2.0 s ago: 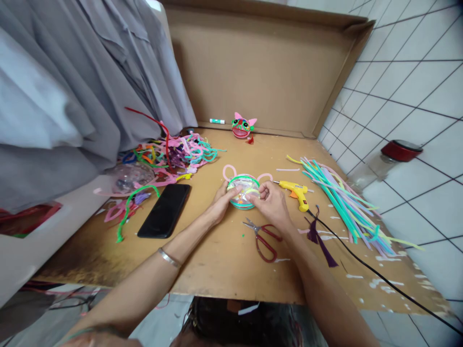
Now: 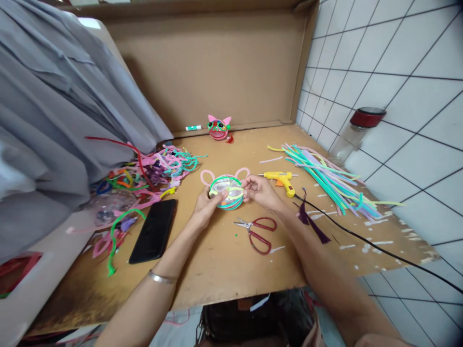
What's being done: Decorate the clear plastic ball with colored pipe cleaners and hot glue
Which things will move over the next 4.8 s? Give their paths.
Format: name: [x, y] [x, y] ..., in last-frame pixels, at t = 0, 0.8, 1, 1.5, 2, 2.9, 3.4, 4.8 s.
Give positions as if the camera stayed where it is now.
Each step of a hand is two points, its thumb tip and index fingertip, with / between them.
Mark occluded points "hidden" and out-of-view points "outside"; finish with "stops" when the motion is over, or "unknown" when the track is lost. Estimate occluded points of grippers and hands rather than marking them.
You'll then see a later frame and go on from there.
right hand: [242, 193]/[242, 187] [250, 190]/[252, 191] [246, 191]/[249, 192] [245, 190]/[245, 192] [246, 189]/[245, 191] [246, 189]/[245, 194] [246, 188]/[245, 192] [248, 189]/[243, 191]

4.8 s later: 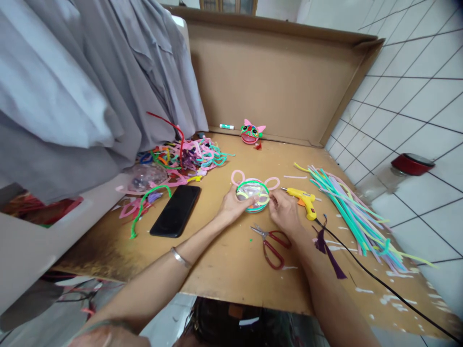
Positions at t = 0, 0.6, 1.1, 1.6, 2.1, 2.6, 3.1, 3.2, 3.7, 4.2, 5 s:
left hand: [255, 197]/[243, 184] [257, 195]/[246, 186] [242, 185]/[248, 185] [242, 191]/[249, 185] [243, 191]/[249, 185] [245, 189]/[252, 184] [254, 194]/[249, 185] [256, 195]/[248, 185] [258, 198]/[248, 186] [255, 196]/[246, 186] [253, 197]/[248, 186]
right hand: [272, 199]/[266, 200] [258, 201]/[263, 192] [262, 199]/[266, 192] [261, 199]/[265, 193] [260, 199]/[265, 195] [259, 200]/[265, 196] [257, 200]/[263, 195] [256, 200]/[263, 197] [256, 200]/[262, 198] [259, 201]/[260, 196] [264, 199]/[266, 200]

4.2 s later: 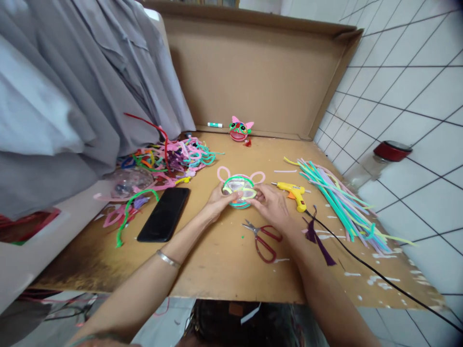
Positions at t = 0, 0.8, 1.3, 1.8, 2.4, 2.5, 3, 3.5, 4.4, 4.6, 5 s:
clear plastic ball with pipe cleaner bands and pink ears: [239, 191] [238, 191] [238, 191] [238, 191] [240, 189] [239, 190] [239, 187] [242, 181] stops
pale yellow pipe cleaner loop: [248, 193] [247, 193] [247, 193] [248, 193] [250, 189] [250, 189] [249, 190] [246, 199] [245, 206] stops
left hand: [244, 193]/[236, 183] [241, 194]/[237, 183] [242, 194]/[237, 185] [241, 192]/[235, 183] [241, 191]/[234, 180] [241, 191]/[234, 180] [233, 189]/[224, 172] [251, 204]/[251, 201] stops
right hand: [248, 198]/[250, 192] [254, 195]/[256, 196] [252, 195]/[256, 198] [252, 195]/[257, 198] [257, 195]/[260, 197] [257, 193]/[261, 196] [258, 194]/[261, 196] [254, 201]/[254, 204] [268, 187]/[265, 191] [264, 223]/[266, 225] [271, 243]/[267, 236]

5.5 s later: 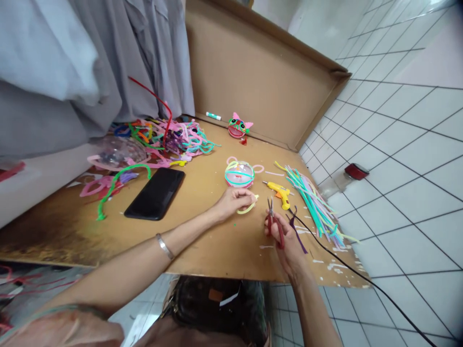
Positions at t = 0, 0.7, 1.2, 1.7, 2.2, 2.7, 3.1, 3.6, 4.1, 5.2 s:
pale yellow pipe cleaner loop: [248, 204] [248, 213] [253, 215] [252, 208] [243, 199] [248, 201] [246, 201] [244, 203] [246, 202] [245, 196]
red-handled scissors: [273, 221] [264, 225] [268, 232] [264, 220] [280, 219] [280, 219] [280, 219] [264, 219] [272, 214] [260, 200]
left hand: [258, 200]/[253, 206] [257, 213]/[256, 217] [264, 214]/[259, 217] [261, 205]/[259, 206] [249, 192]/[246, 194] [252, 193]/[248, 198] [252, 193]/[247, 198] [253, 194]/[246, 199] [257, 197]/[249, 202] [253, 190]/[247, 200]
right hand: [266, 226]/[265, 214] [253, 226]/[253, 219] [258, 228]/[259, 220] [265, 214]/[261, 210] [247, 192]/[248, 196] [251, 194]/[252, 198] [251, 193]/[251, 198] [269, 224]/[265, 218] [269, 222]/[266, 208] [254, 203]/[249, 207]

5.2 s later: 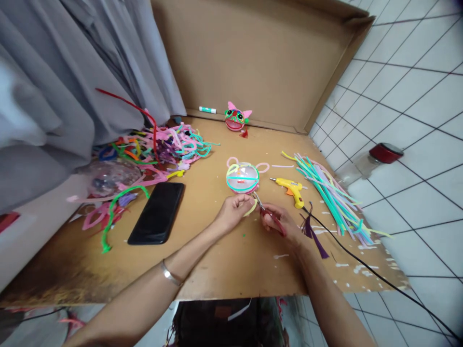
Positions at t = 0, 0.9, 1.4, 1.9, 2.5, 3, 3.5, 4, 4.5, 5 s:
pale yellow pipe cleaner loop: [250, 206] [251, 208] [248, 203] [251, 205] [247, 201] [249, 200] [249, 204] [242, 191] [234, 186] [234, 187]
red-handled scissors: [268, 214] [271, 226] [275, 213] [278, 216] [287, 224] stops
yellow hot glue gun: [292, 189] [292, 189] [292, 189] [292, 189] [292, 189] [292, 189] [292, 189] [290, 186] [302, 180] [282, 189]
left hand: [259, 200]/[254, 209] [260, 204]/[253, 210] [255, 198]/[249, 205] [254, 202]/[255, 205] [252, 196]/[251, 196] [253, 195]/[249, 200] [258, 199]/[253, 198] [255, 198]/[251, 200] [249, 191]/[245, 199] [249, 191]/[245, 200]
right hand: [261, 218]/[257, 216] [254, 223]/[252, 215] [268, 218]/[270, 204] unknown

